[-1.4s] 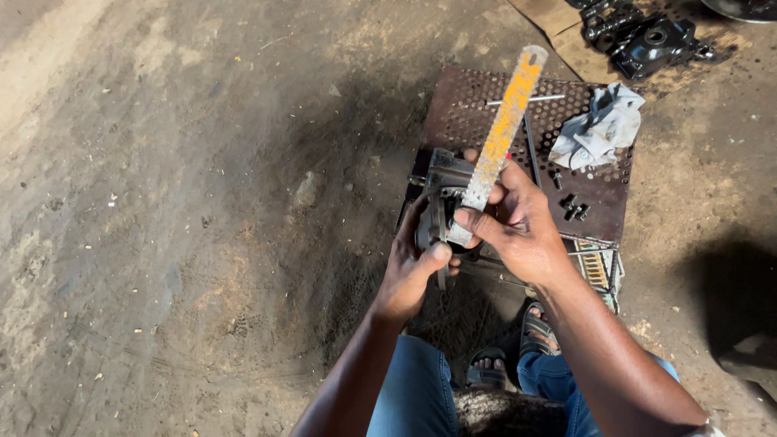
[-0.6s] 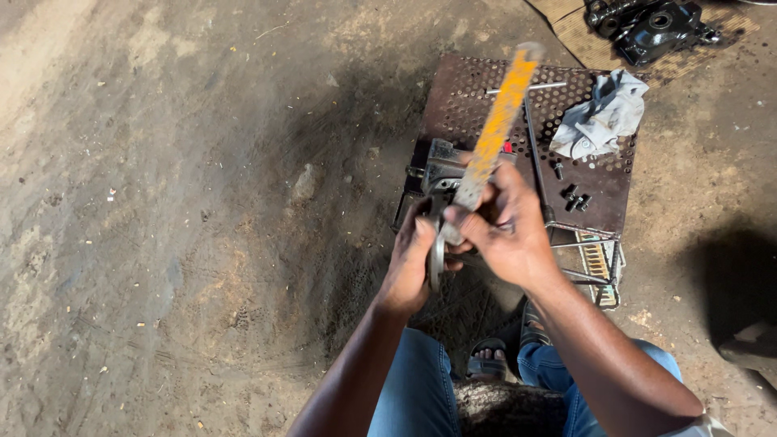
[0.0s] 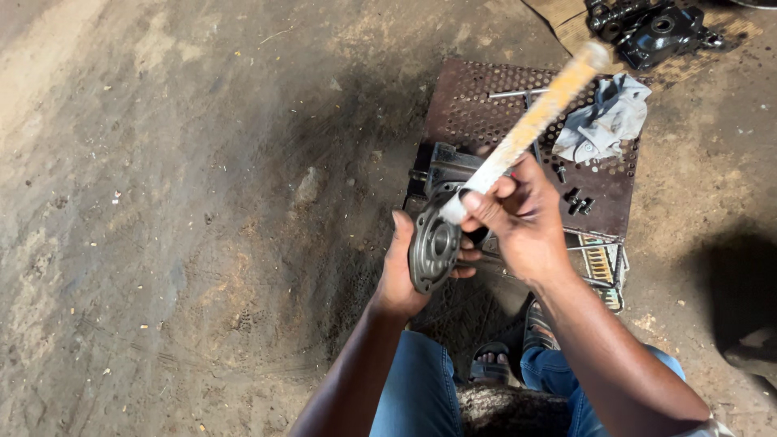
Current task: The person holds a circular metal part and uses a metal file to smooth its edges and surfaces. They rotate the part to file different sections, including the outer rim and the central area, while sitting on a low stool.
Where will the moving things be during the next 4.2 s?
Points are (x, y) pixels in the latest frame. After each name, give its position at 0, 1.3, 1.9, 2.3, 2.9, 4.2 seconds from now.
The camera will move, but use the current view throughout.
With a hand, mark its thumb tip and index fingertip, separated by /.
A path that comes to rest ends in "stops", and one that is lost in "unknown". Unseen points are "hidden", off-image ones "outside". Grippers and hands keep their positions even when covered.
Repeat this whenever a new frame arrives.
round grey metal cover: (435, 246) (437, 254) (428, 251) (422, 247) (412, 238) (390, 230)
long flat yellow metal file blade: (526, 134) (486, 158) (461, 176) (458, 186) (448, 186) (476, 160)
left hand: (392, 218)/(461, 224) (391, 210)/(464, 214) (393, 206)/(449, 214) (386, 205)/(447, 212) (361, 209)/(424, 201) (321, 227)/(383, 179)
right hand: (466, 200)/(480, 161) (437, 230)/(446, 207) (427, 256)/(428, 232) (427, 267)/(430, 245) (435, 261)/(437, 242) (451, 214)/(454, 194)

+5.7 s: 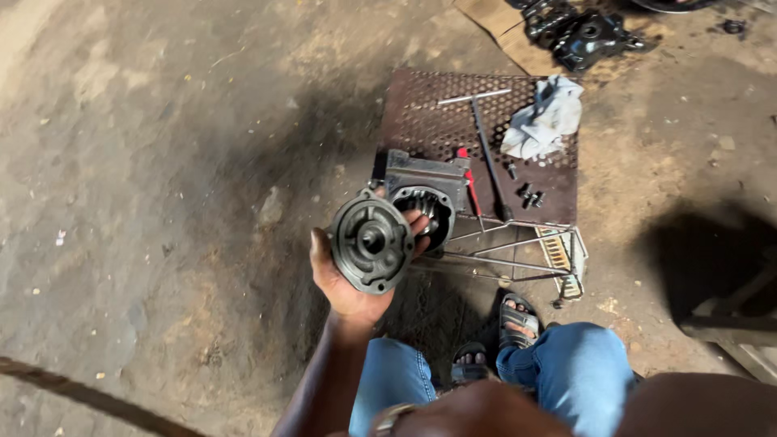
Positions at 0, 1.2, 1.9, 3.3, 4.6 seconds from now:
round grey metal cover: (370, 242) (367, 234) (454, 223) (470, 223) (436, 225)
long flat yellow metal file blade: (97, 399) (476, 298) (498, 175) (491, 169) (563, 128)
left hand: (307, 229)/(382, 190) (301, 226)/(377, 178) (409, 213)/(421, 204) (409, 217)/(422, 213) (404, 229)/(440, 196)
right hand: (493, 336)/(462, 306) (452, 352)/(447, 325) (481, 237)/(475, 224) (517, 210)/(495, 211) (537, 197)/(564, 153)

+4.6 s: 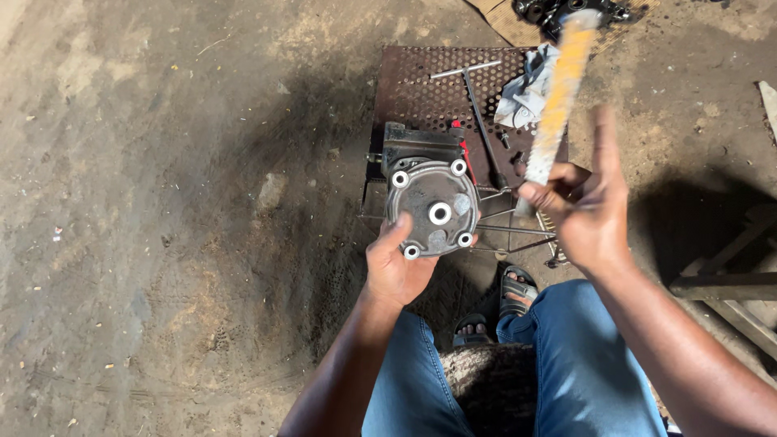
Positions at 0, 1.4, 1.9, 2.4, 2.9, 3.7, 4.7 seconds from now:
round grey metal cover: (433, 210) (442, 219) (442, 233) (437, 223) (442, 227) (442, 229) (463, 245)
long flat yellow metal file blade: (554, 119) (566, 236) (569, 225) (590, 201) (579, 174) (544, 189) (558, 172)
left hand: (402, 213)/(437, 183) (394, 216)/(431, 177) (384, 195)/(456, 182) (419, 212)/(438, 172) (425, 221)/(443, 176) (415, 233)/(441, 172) (438, 229)/(478, 190)
right hand: (529, 185)/(554, 143) (490, 222)/(490, 205) (490, 236)/(482, 225) (503, 230)/(512, 211) (489, 228)/(519, 188) (499, 215)/(502, 211) (503, 203)/(516, 196)

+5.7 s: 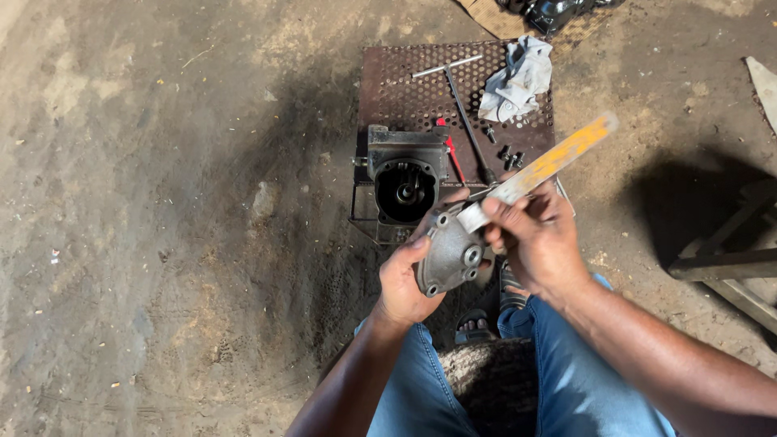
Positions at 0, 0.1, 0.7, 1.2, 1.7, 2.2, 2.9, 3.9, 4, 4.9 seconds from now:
round grey metal cover: (452, 250) (453, 248) (449, 245) (457, 255) (455, 251) (451, 248) (439, 233) (420, 223) stops
long flat yellow metal file blade: (538, 171) (557, 164) (562, 163) (544, 172) (534, 177) (526, 183) (510, 204) (571, 174) (565, 163) (526, 172)
left hand: (422, 238)/(466, 194) (413, 232)/(463, 194) (406, 228)/(456, 191) (420, 219)/(476, 216) (420, 216)/(465, 209) (418, 215)/(466, 209) (401, 209)/(447, 185) (366, 207)/(411, 171) (358, 208)/(406, 169) (369, 215)/(413, 166)
right hand: (496, 203)/(507, 187) (506, 194)/(519, 182) (499, 200)/(517, 182) (483, 210)/(500, 196) (465, 232)/(484, 204) (459, 246)/(477, 215) (449, 266)/(458, 239) (478, 237)/(490, 220) (486, 220)/(498, 206) (471, 227)/(480, 209)

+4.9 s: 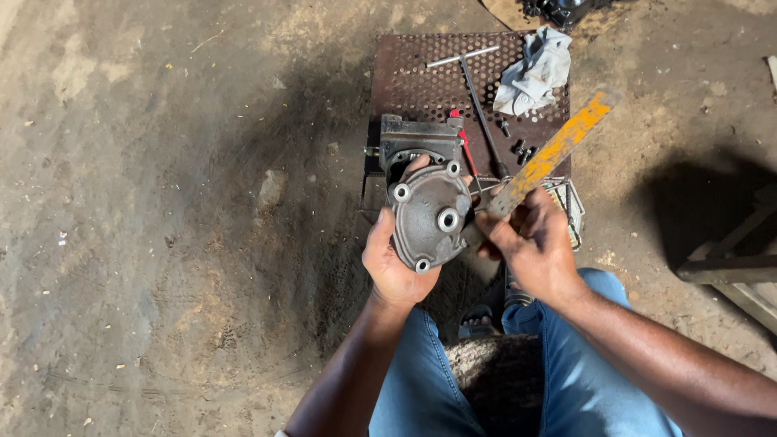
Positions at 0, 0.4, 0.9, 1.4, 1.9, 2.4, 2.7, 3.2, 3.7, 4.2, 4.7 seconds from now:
long flat yellow metal file blade: (540, 168) (523, 172) (589, 143) (570, 139) (545, 150) (541, 155) (542, 154) (604, 142) (536, 149) (604, 134) (535, 149)
left hand: (381, 207)/(426, 159) (380, 208)/(429, 161) (375, 199)/(442, 166) (375, 202)/(437, 170) (364, 201)/(424, 164) stops
right hand: (482, 222)/(492, 204) (481, 231)/(487, 207) (517, 194)/(528, 174) (507, 208)/(515, 186) (492, 216)/(499, 197) (493, 214)/(501, 207) (492, 212)/(500, 200) (513, 205)/(520, 193) (494, 216)/(501, 211) (512, 200)/(515, 198) (494, 214)/(496, 207)

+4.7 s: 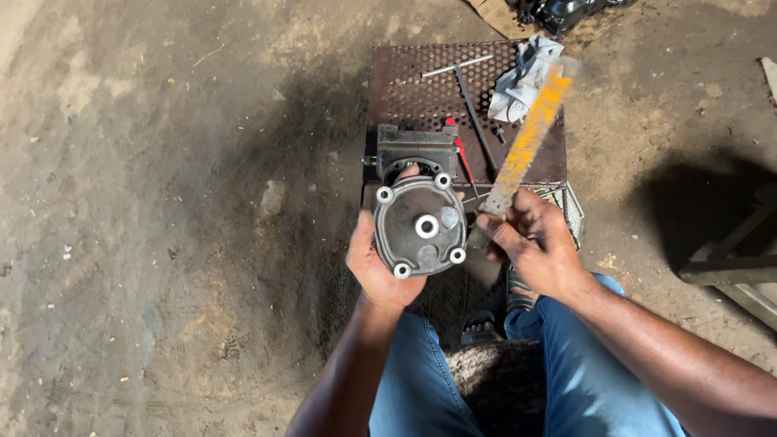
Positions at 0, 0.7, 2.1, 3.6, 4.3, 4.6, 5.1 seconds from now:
round grey metal cover: (420, 226) (416, 222) (421, 225) (427, 232) (453, 247) (460, 253) (459, 252)
long flat yellow metal file blade: (526, 151) (571, 138) (563, 153) (581, 130) (581, 135) (564, 142) (563, 144)
left hand: (359, 209)/(416, 171) (353, 214)/(414, 175) (355, 207)/(416, 175) (359, 211)/(430, 177) (407, 217)/(458, 197) (415, 221)/(459, 205) (415, 222)/(463, 203)
right hand: (487, 217)/(489, 210) (504, 203)/(501, 199) (499, 210)/(508, 212) (509, 195)/(510, 187) (515, 188)/(529, 192) (498, 196)/(503, 191) (503, 200)/(508, 200)

